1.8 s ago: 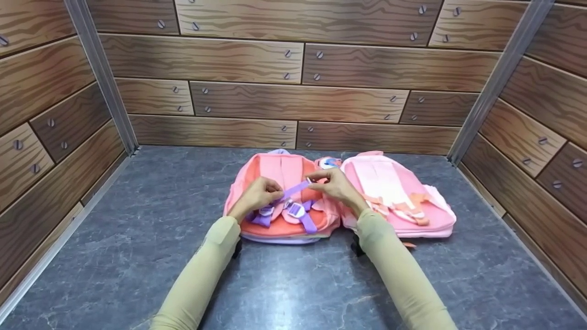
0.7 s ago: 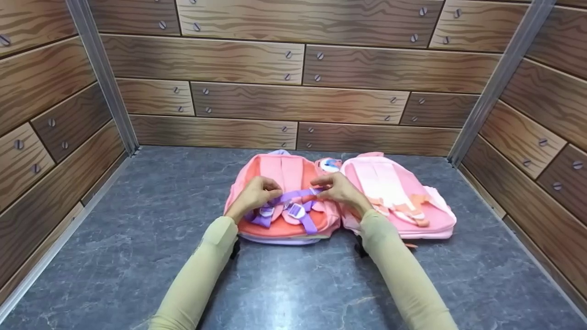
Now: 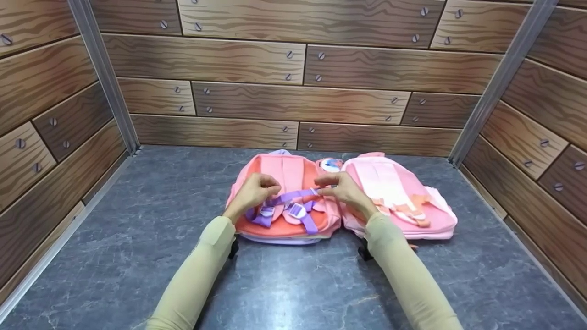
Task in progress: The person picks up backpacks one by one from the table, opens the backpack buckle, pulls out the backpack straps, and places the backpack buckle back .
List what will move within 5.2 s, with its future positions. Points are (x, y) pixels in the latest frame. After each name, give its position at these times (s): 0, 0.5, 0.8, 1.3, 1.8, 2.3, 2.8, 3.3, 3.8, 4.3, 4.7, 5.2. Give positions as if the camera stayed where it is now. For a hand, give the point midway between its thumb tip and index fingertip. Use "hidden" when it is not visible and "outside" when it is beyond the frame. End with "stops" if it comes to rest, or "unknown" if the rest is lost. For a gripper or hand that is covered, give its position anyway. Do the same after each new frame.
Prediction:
coral backpack with purple straps: (284, 198) (284, 198) (284, 198) (284, 198) (284, 198) (282, 198) (279, 199) (273, 198) (268, 198) (255, 197) (247, 196) (236, 196)
left hand: (289, 193) (282, 190) (280, 193) (270, 203) (261, 209) (255, 213) (254, 212) (248, 214) (243, 213) (228, 212) (219, 212) (205, 210)
right hand: (324, 190) (328, 190) (329, 194) (332, 206) (338, 215) (335, 215) (328, 217) (322, 218) (317, 218) (302, 218) (294, 217) (284, 215)

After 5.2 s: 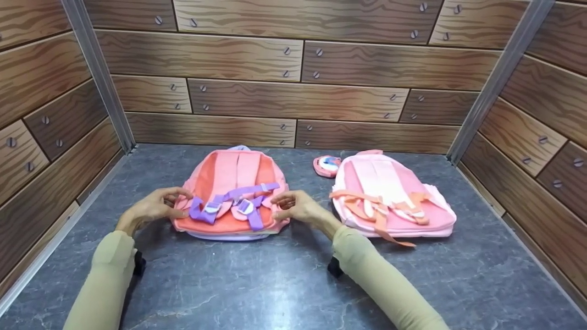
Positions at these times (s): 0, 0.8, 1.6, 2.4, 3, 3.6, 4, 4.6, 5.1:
coral backpack with purple straps: (233, 194) (218, 193) (208, 193) stops
left hand: (202, 209) (185, 206) (174, 206) (171, 207) (172, 191) (216, 188) (253, 187) (299, 195) (326, 200)
right hand: (282, 213) (265, 211) (255, 211) (254, 211) (267, 201) (297, 198) (321, 194) (353, 194) (384, 193)

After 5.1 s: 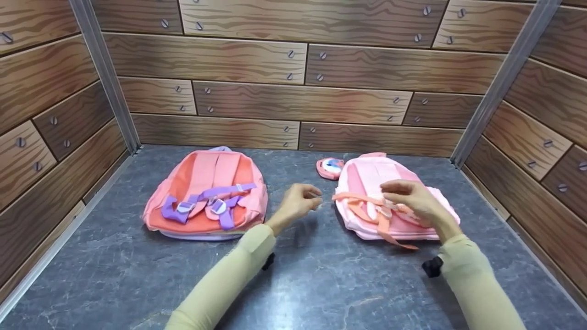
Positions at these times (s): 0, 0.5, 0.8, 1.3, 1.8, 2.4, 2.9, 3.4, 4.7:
light pink backpack with orange straps: (395, 199) (395, 199) (395, 199) (396, 200) (383, 201) (363, 202) (347, 202) (333, 201) (311, 200)
left hand: (329, 202) (356, 206) (365, 210) (364, 209) (351, 216) (330, 218) (314, 217) (300, 217) (277, 211)
right hand: (387, 195) (420, 199) (435, 202) (438, 209) (432, 213) (415, 218) (401, 219) (387, 218) (365, 216)

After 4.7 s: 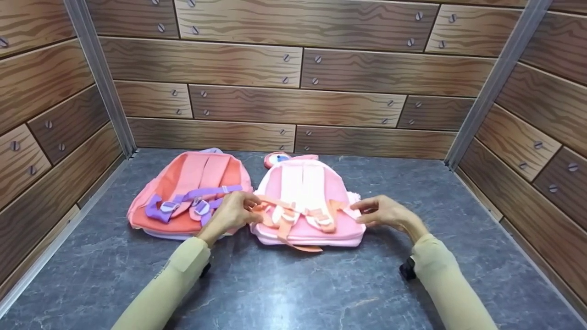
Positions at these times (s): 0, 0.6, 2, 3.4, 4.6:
left hand: (273, 214) (287, 202) (303, 214) (304, 209) (306, 206)
right hand: (360, 218) (359, 212) (313, 212) (310, 211) (320, 205)

